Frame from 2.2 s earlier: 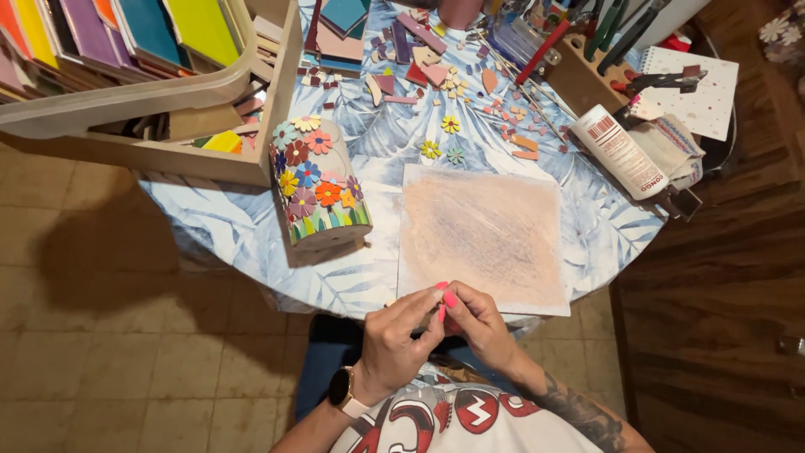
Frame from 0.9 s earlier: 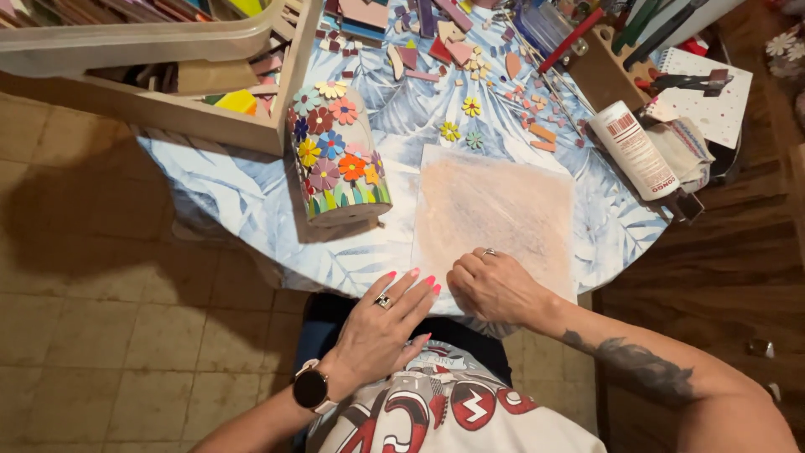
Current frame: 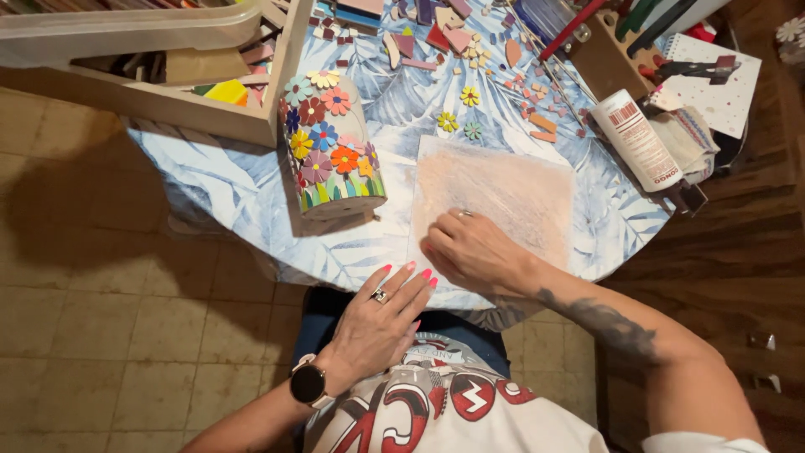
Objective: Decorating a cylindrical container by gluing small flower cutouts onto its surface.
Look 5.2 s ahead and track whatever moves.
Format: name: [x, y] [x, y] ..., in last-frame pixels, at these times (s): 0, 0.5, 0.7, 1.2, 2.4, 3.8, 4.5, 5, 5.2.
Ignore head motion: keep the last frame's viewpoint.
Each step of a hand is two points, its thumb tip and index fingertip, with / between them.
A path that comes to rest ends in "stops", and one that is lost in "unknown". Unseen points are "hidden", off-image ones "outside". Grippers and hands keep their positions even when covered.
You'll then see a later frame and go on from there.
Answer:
tiny round orange tile piece: hidden hidden hidden [479, 248] [492, 248] [486, 259] [470, 269] hidden hidden
left hand: [418, 324]/[434, 286] [416, 323]/[433, 288] [417, 322]/[434, 285] [474, 258]/[485, 238] [487, 263]/[493, 236] [487, 272]/[494, 245] [457, 285]/[460, 253] [431, 326]/[435, 289] [430, 326]/[435, 290]
right hand: [421, 245]/[437, 245] [419, 252]/[432, 247] [450, 284]/[459, 280] [490, 243]/[483, 267] [512, 255]/[486, 270] [492, 261]/[488, 288] [479, 263]/[475, 291] [438, 258]/[442, 250] [428, 255]/[436, 247]

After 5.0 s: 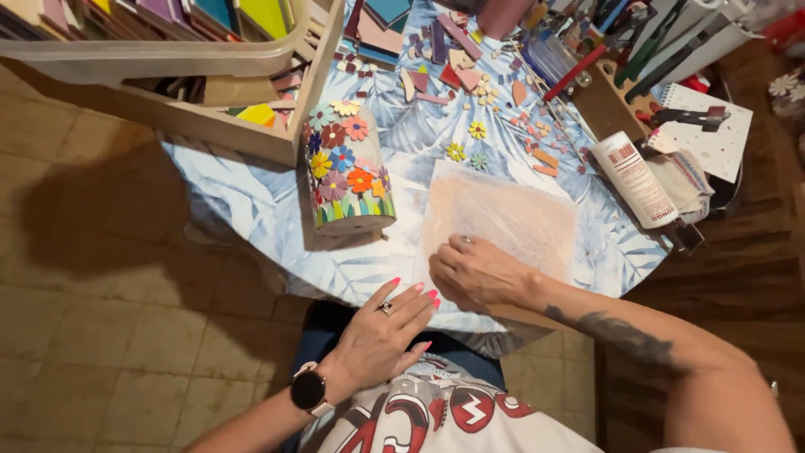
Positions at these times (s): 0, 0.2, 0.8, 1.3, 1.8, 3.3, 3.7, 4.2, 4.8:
tiny round orange tile piece: hidden hidden hidden [461, 286] [462, 287] [469, 290] [481, 242] [497, 243] [522, 260]
left hand: [430, 343]/[435, 306] [429, 342]/[435, 307] [428, 343]/[437, 307] [454, 298]/[462, 277] [457, 297]/[465, 278] [467, 300]/[477, 280] [472, 249]/[484, 234] [498, 242]/[507, 224] [523, 262]/[531, 247]
right hand: [439, 277]/[443, 270] [430, 274]/[438, 266] [483, 311]/[484, 304] [468, 279]/[467, 306] [468, 282]/[467, 306] [472, 294]/[458, 305] [505, 251]/[494, 244] [494, 257]/[484, 263] [524, 271]/[508, 272]

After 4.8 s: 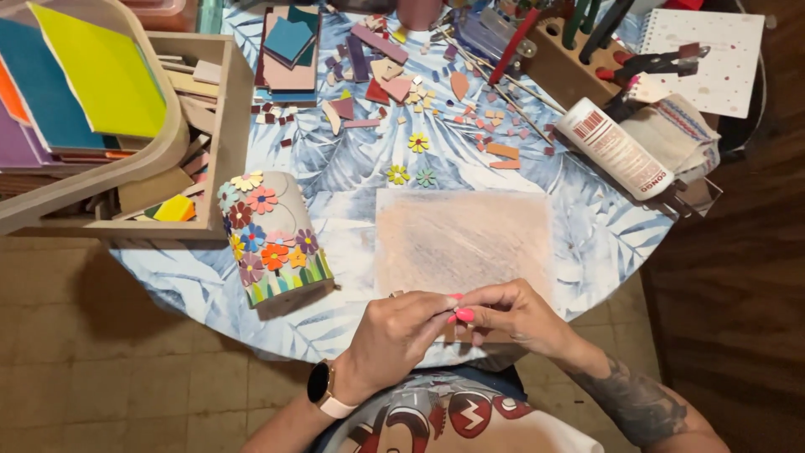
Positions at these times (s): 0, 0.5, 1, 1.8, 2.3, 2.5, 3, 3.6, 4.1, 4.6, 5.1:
white glue bottle: [615, 150] [615, 150] [614, 149] [729, 237] outside [724, 337] [702, 344] [711, 353] [714, 349] [594, 269] [613, 275]
tiny round orange tile piece: [455, 308] [478, 315] [471, 308] [485, 326] [466, 317] [469, 324] [479, 335] [481, 344] [482, 350] [511, 355] [513, 359]
left hand: [449, 317]/[452, 301] [470, 323]/[475, 310] [468, 316]/[459, 307] [486, 330]/[469, 330] [468, 329]/[459, 320] [474, 332]/[458, 331] [473, 334]/[460, 344] [476, 341]/[460, 353] [470, 345]/[461, 361] [512, 361]/[492, 359] [512, 365]/[492, 363]
right hand: [465, 315]/[452, 316] [485, 320]/[469, 335] [615, 180]/[638, 145] [662, 326]/[666, 228] [727, 242]/[654, 231] [631, 384]/[668, 296] [611, 380]/[648, 305] [652, 406]/[674, 318] [651, 381]/[664, 318] [612, 277]/[583, 247] [648, 288]/[604, 252]

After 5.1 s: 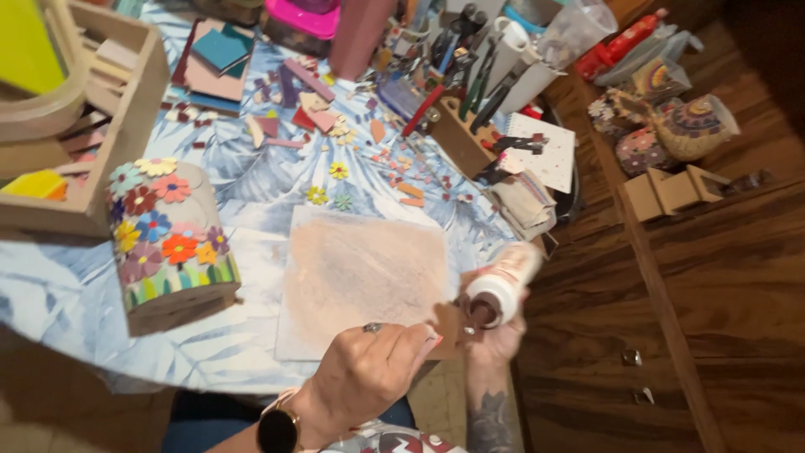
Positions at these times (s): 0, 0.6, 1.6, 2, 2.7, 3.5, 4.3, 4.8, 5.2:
white glue bottle: [502, 283] [609, 329] [558, 302] [570, 309] [494, 225] [485, 243] stops
tiny round orange tile piece: [438, 335] [431, 347] [441, 345] [446, 341] [415, 325] [338, 283] [328, 265] [197, 205] [168, 186]
left hand: [438, 339]/[419, 341] [429, 346]/[406, 356] [445, 351]/[427, 339] [446, 348]/[434, 340] [399, 334]/[415, 329] [326, 295]/[324, 315] [319, 290]/[321, 304] [110, 336]/[148, 325] [141, 329]/[140, 325]
right hand: [526, 293]/[495, 267] [567, 359]/[571, 311] [554, 330]/[547, 281] [558, 340]/[548, 287] [503, 254]/[520, 227] [342, 289]/[347, 273] [330, 272]/[339, 259] [209, 210]/[207, 199] [181, 190]/[175, 179]

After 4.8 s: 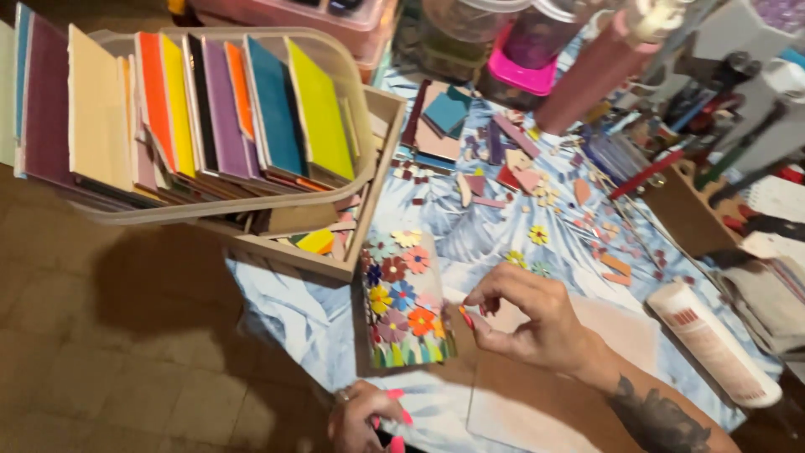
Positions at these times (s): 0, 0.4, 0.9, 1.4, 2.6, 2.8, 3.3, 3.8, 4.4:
tiny round orange tile piece: [463, 310] [426, 276] [420, 273] stops
left hand: [393, 429]/[402, 407] [355, 367]/[355, 364] [355, 377]/[358, 371] [352, 376]/[359, 367] [360, 383]/[356, 366] [359, 383]/[356, 368] [363, 390]/[357, 361] [353, 378]/[358, 366] [357, 372]/[359, 365]
right hand: [472, 316]/[473, 307] [438, 281]/[430, 268] [428, 279]/[422, 266] [428, 279]/[421, 267] [427, 277]/[423, 265] [431, 278]/[426, 265] [427, 276]/[427, 266] stops

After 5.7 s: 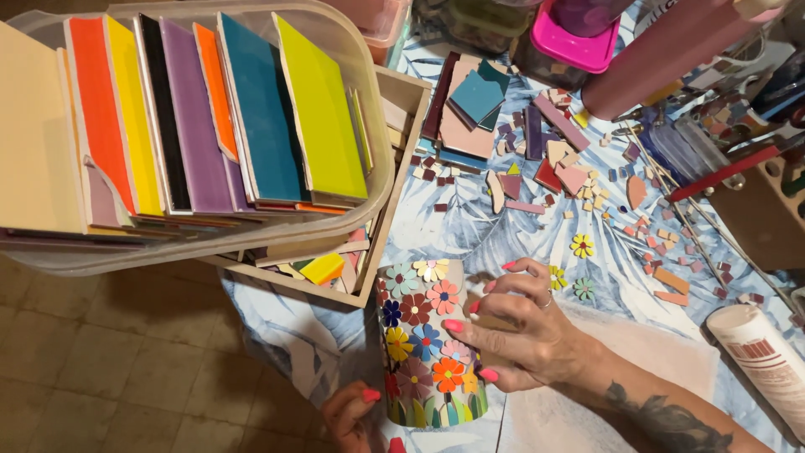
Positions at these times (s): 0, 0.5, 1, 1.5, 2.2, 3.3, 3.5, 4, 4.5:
left hand: [374, 403]/[374, 396] [370, 400]/[377, 393] [372, 397]/[375, 392] [369, 397]/[373, 391] [355, 418]/[357, 398] outside outside outside outside
right hand: [487, 372]/[453, 328] [494, 369]/[461, 327] [498, 367]/[475, 331] [487, 363]/[465, 333] [607, 257]/[597, 245] [608, 272]/[598, 268] [582, 299]/[577, 290] [567, 292]/[566, 285] [564, 296]/[569, 294]

